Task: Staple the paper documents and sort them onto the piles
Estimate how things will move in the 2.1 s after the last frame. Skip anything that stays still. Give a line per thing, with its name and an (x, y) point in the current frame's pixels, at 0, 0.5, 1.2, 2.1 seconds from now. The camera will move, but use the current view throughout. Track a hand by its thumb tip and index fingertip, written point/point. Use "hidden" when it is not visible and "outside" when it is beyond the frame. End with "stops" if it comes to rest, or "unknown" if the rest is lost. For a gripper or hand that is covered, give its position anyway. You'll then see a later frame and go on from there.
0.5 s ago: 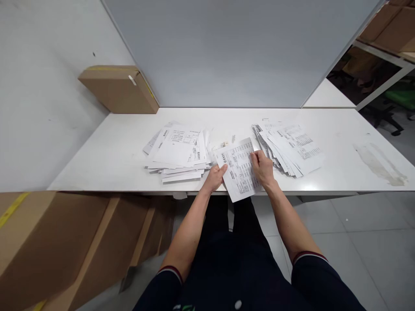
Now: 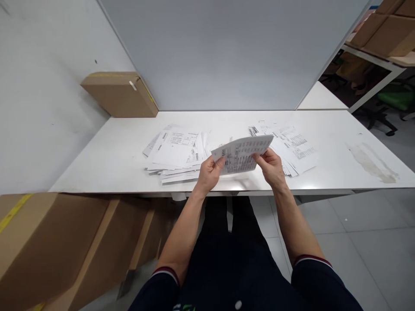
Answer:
printed paper document set: (241, 155) (235, 159) (237, 168) (249, 188)
left hand: (224, 160)/(226, 152) (222, 161)/(224, 154) (223, 173)/(225, 172) (221, 167)/(221, 162)
right hand: (255, 156)/(252, 151) (248, 158)/(247, 153) (254, 165)/(248, 169) (258, 180)/(258, 183)

